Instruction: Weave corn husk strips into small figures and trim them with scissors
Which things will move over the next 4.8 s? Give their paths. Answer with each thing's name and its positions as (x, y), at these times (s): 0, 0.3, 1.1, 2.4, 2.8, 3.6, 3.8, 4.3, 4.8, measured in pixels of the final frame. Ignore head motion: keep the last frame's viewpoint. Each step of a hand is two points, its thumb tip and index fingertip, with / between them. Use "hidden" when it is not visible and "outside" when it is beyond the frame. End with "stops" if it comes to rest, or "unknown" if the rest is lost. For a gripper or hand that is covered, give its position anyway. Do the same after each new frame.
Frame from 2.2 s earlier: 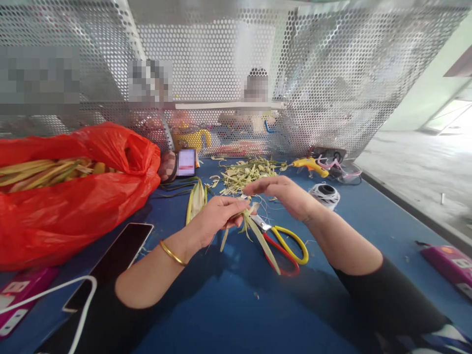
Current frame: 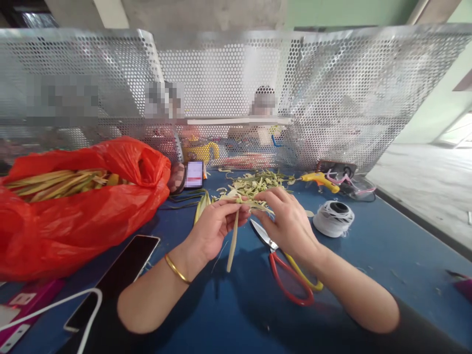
woven corn husk figure with long strips: (242, 204) (239, 205) (247, 213) (241, 207) (243, 209) (249, 211) (249, 212) (244, 209) (241, 210)
left hand: (245, 204)/(246, 201) (250, 205)/(243, 209) (257, 213)/(251, 222) (239, 203)/(243, 203) (244, 204)/(245, 210) (248, 212)/(250, 212) (248, 214)/(252, 212) (242, 206)/(247, 207) (245, 206)/(244, 209)
right hand: (253, 209)/(252, 208) (251, 209)/(257, 223) (248, 206)/(248, 215) (250, 212)/(252, 213) (253, 215)/(259, 225) (246, 211)/(245, 218) (246, 212)/(245, 222) (250, 215)/(244, 205) (253, 210)/(251, 217)

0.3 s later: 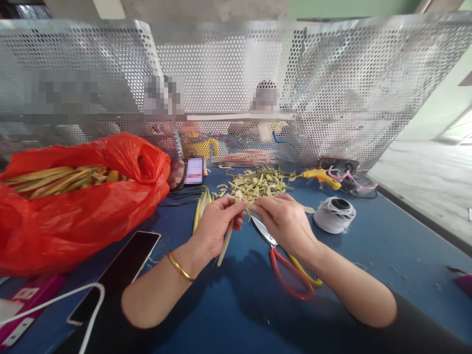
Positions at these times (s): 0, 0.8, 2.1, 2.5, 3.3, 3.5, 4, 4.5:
woven corn husk figure with long strips: (240, 202) (248, 209) (242, 203) (244, 205) (250, 207) (250, 208) (245, 205) (242, 206)
left hand: (251, 201)/(244, 206) (258, 209)/(252, 219) (240, 200)/(244, 200) (245, 201)/(246, 206) (249, 208)/(251, 208) (249, 210)/(253, 209) (243, 202)/(249, 203) (246, 203)/(245, 206)
right hand: (252, 205)/(258, 219) (249, 202)/(249, 211) (251, 208)/(253, 210) (254, 211)/(260, 221) (247, 207)/(246, 214) (247, 208)/(246, 218) (251, 212)/(245, 202) (254, 206)/(252, 213)

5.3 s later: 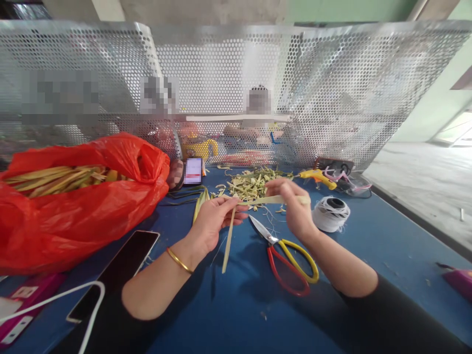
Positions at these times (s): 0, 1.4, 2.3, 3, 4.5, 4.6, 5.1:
woven corn husk figure with long strips: (239, 204) (251, 226) (242, 203) (237, 198) (247, 217) (249, 221) (246, 211)
left hand: (239, 198)/(241, 203) (265, 225)/(260, 230) (251, 203)/(251, 202) (244, 196)/(243, 195) (256, 211)/(251, 221) (256, 213)/(251, 223) (252, 210)/(248, 217)
right hand: (276, 185)/(265, 190) (246, 212)/(246, 221) (240, 216)/(241, 226) (245, 214)/(255, 224) (254, 212)/(254, 224) (256, 216)/(261, 228) (290, 194)/(284, 201)

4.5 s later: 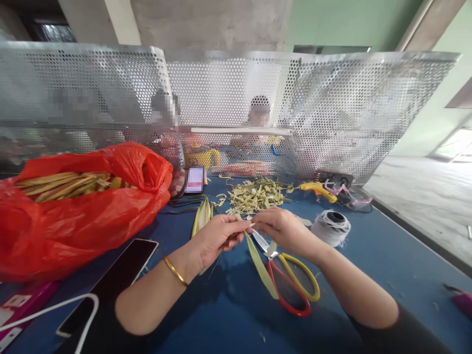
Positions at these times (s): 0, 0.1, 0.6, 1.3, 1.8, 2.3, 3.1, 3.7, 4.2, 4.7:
woven corn husk figure with long strips: (247, 229) (249, 233) (246, 223) (250, 235) (256, 234) (246, 231) (246, 222) (242, 224) (241, 224) (237, 223)
left hand: (256, 223)/(251, 233) (256, 225)/(251, 235) (252, 221)/(248, 229) (263, 238)/(258, 257) (266, 235)/(262, 252) (250, 224)/(244, 225) (249, 217)/(247, 213) (247, 219)/(245, 225) (245, 219)/(247, 226) (248, 213)/(246, 225)
right hand: (254, 224)/(254, 236) (256, 228)/(261, 241) (290, 206)/(284, 214) (240, 224)/(243, 233) (254, 211)/(255, 216) (245, 235)/(246, 238) (249, 222)/(252, 233) (251, 223)/(250, 231) (253, 222)/(252, 230) (254, 229)/(258, 241)

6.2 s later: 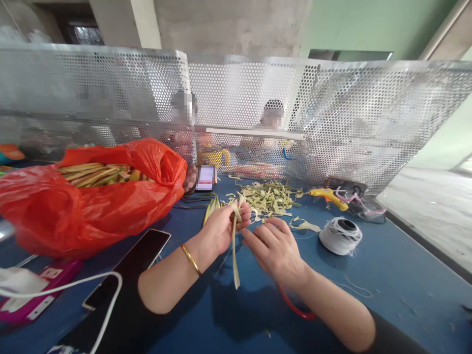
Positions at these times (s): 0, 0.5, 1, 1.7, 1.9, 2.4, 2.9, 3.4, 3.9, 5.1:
woven corn husk figure with long strips: (237, 208) (255, 218) (257, 216) (260, 217) (259, 217) (247, 212) (260, 217) (260, 220) (253, 215) (259, 216)
left hand: (240, 203)/(246, 206) (254, 210)/(261, 218) (260, 216)/(261, 219) (258, 220)/(262, 214) (264, 221)/(259, 216) (256, 211)/(251, 211) (273, 223)/(269, 227) (273, 230)/(265, 229) (256, 215)/(253, 215) (263, 215)/(256, 221)
right hand: (246, 239)/(241, 237) (266, 216)/(261, 219) (263, 214)/(263, 220) (262, 211)/(263, 216) (261, 213)/(263, 220) (255, 233)/(242, 229) (268, 216)/(268, 223) (264, 222)/(269, 230) (262, 224)/(265, 232) (270, 207)/(269, 219)

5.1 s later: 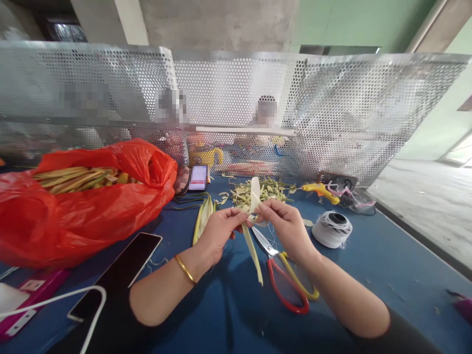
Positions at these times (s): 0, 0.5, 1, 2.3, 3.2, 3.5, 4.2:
woven corn husk figure with long strips: (249, 214) (249, 212) (248, 212) (258, 234) (252, 221) (248, 239) (242, 248)
left hand: (253, 213)/(247, 219) (256, 216)/(248, 222) (251, 209)/(247, 216) (263, 235)/(263, 240) (261, 224)/(255, 229) (260, 242)/(252, 245) (250, 253)/(249, 250)
right hand: (259, 205)/(259, 217) (256, 210)/(250, 213) (259, 209)/(261, 220) (255, 217)/(258, 222) (262, 204)/(261, 207) (255, 234)/(251, 239) (243, 275)/(235, 274)

